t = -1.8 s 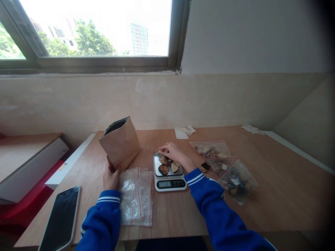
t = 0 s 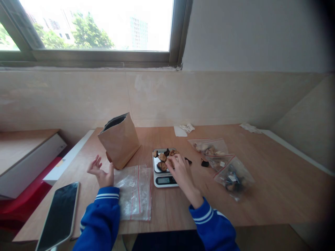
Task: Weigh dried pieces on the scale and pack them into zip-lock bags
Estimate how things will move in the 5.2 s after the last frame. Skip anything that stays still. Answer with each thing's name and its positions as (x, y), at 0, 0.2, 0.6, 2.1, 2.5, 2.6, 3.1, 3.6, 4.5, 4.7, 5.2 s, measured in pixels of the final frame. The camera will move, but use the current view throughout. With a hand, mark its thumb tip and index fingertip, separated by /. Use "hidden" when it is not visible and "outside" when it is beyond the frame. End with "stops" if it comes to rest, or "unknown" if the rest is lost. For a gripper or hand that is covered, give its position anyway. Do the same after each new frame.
clear zip-lock bag with red seal: (129, 192) (129, 192) (129, 192) (125, 188) (127, 189) (127, 189) (139, 180) (146, 167) (157, 158) (150, 156) (147, 165)
left hand: (114, 163)/(97, 161) (114, 163)/(97, 161) (112, 169)/(107, 166) (136, 193)/(135, 195) (137, 196)/(135, 184) (137, 195)/(136, 186) (139, 199)/(139, 184) (147, 181)/(144, 167) (138, 157)/(139, 148) (136, 157)/(136, 149) (132, 165)/(133, 161)
right hand: (168, 162)/(168, 160) (181, 167)/(177, 164) (179, 175)/(175, 166) (167, 189)/(159, 187) (149, 205)/(142, 201) (147, 205)/(141, 200) (144, 189)/(141, 185) (150, 177)/(147, 171) (178, 156)/(175, 159) (182, 157)/(183, 153) (178, 163)/(183, 161)

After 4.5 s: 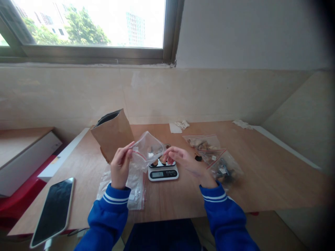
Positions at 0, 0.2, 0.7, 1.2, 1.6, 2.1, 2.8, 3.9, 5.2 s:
clear zip-lock bag with red seal: (147, 151) (141, 150) (139, 160) (141, 162) (137, 159) (139, 162) (138, 163) (138, 164) (136, 167)
small tan dried piece with dark edge: (150, 150) (150, 150) (150, 150) (150, 150) (150, 150) (150, 150) (150, 150) (150, 150) (144, 136)
tan dried slice with dark back: (163, 160) (163, 160) (163, 160) (163, 160) (163, 161) (150, 143) hidden hidden hidden
pale cream dried slice: (170, 160) (170, 160) (171, 157) (144, 152) hidden hidden hidden hidden hidden
tan dried slice: (157, 153) (157, 153) (157, 153) (157, 153) (157, 153) (157, 153) (157, 153) (152, 139) hidden
left hand: (131, 153)/(132, 144) (130, 152)/(130, 145) (127, 160)/(127, 157) (131, 164)/(130, 162) (128, 166)/(127, 163) (130, 167)/(130, 163) (128, 166)/(129, 163) (131, 169)/(127, 167) (123, 165)/(122, 163)
right hand: (170, 150)/(168, 154) (176, 152)/(177, 149) (172, 158)/(177, 157) (157, 145)/(160, 143) (163, 165)/(161, 162) (155, 144)/(153, 144) (158, 161)/(153, 160) (154, 144)/(155, 136) (144, 138)/(142, 132)

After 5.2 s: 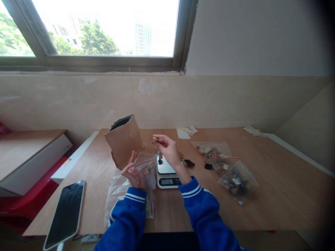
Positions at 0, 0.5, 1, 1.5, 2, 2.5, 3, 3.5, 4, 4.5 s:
clear zip-lock bag with red seal: (147, 172) (146, 174) (145, 171) (145, 171) (147, 174) (150, 179) (151, 181) (151, 172) (164, 168) (167, 174)
small tan dried piece with dark edge: (154, 141) (143, 156) hidden hidden hidden hidden hidden hidden hidden hidden
mottled brown dried slice: (180, 155) (180, 155) (180, 155) (180, 155) (174, 153) (157, 163) hidden hidden hidden hidden
left hand: (134, 169)/(133, 167) (134, 169)/(132, 167) (128, 167)/(128, 166) (129, 167)/(128, 166) (136, 170)/(134, 168) (144, 178)/(140, 175) (143, 180)/(140, 175) (145, 174)/(140, 172) (145, 164)/(144, 157) (148, 165)/(150, 167)
right hand: (155, 143)/(153, 136) (146, 156)/(141, 147) (161, 159)/(158, 156) (149, 150)/(149, 144) (171, 152)/(170, 150) (154, 160)/(154, 158) unknown

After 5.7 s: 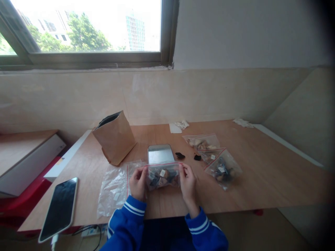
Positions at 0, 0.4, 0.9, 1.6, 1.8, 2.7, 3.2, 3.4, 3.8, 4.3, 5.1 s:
left hand: (147, 169)/(147, 170) (148, 169)/(148, 169) (147, 169)/(147, 170) (149, 171)/(148, 170) (150, 170)/(149, 169) (150, 171)/(149, 170) (151, 171)/(150, 169) (151, 172)/(150, 172) (153, 173)/(153, 171) (152, 173)/(152, 172) (155, 176)/(155, 177)
right hand: (181, 167)/(179, 166) (183, 166)/(180, 165) (184, 166)/(179, 166) (180, 167)/(177, 165) (180, 168)/(177, 166) (181, 168)/(178, 168) (178, 168)/(176, 167) (178, 169)/(176, 167) (177, 169)/(175, 167) (176, 170)/(176, 169) (173, 173)/(172, 173)

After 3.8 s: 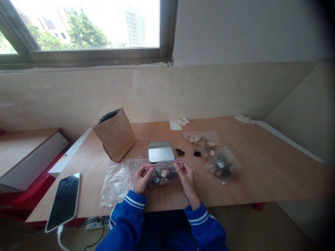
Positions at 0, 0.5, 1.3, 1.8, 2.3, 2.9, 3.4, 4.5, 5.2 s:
clear zip-lock bag with red seal: (164, 174) (164, 174) (163, 177) (163, 176) (162, 177) (162, 177) (162, 177) (161, 176) (160, 181)
left hand: (153, 169)/(153, 167) (152, 169)/(152, 168) (155, 171)/(155, 172) (155, 173)/(154, 172) (157, 172)/(155, 173) (158, 171)/(157, 171) (158, 172)/(157, 170) (156, 172)/(160, 170) (152, 168)/(153, 168)
right hand: (176, 165)/(175, 162) (176, 165)/(175, 165) (173, 168)/(171, 168) (171, 170)/(170, 166) (169, 170)/(168, 171) (167, 171)/(165, 169) (166, 168)/(167, 170) (169, 168)/(168, 161) (158, 169)/(159, 169)

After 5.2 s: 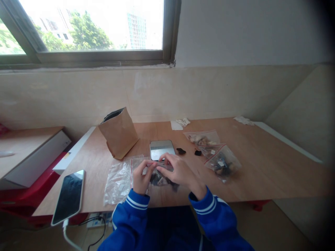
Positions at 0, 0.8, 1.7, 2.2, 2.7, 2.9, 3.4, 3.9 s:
brown paper pouch: (119, 133) (119, 133) (119, 133) (119, 133) (118, 134) (119, 135) (125, 141) (130, 143)
clear zip-lock bag with red seal: (162, 177) (159, 172) (168, 161) (189, 139) stops
oblong black dried piece: (181, 151) (181, 151) (181, 151) (181, 151) (181, 150) (169, 144) (165, 150) (165, 150)
left hand: (154, 165)/(156, 166) (143, 159)/(146, 159) (149, 154)/(153, 156) (121, 153)/(121, 152) (122, 149)/(111, 143) (123, 152)/(118, 150) (123, 154)/(118, 152) (123, 156)/(120, 148)
right hand: (160, 166)/(161, 166) (163, 163)/(164, 167) (180, 150)/(177, 153) (196, 129)/(197, 129) (182, 152)/(177, 150) (172, 145)/(167, 143) (194, 155)/(190, 150) (196, 157)/(192, 154)

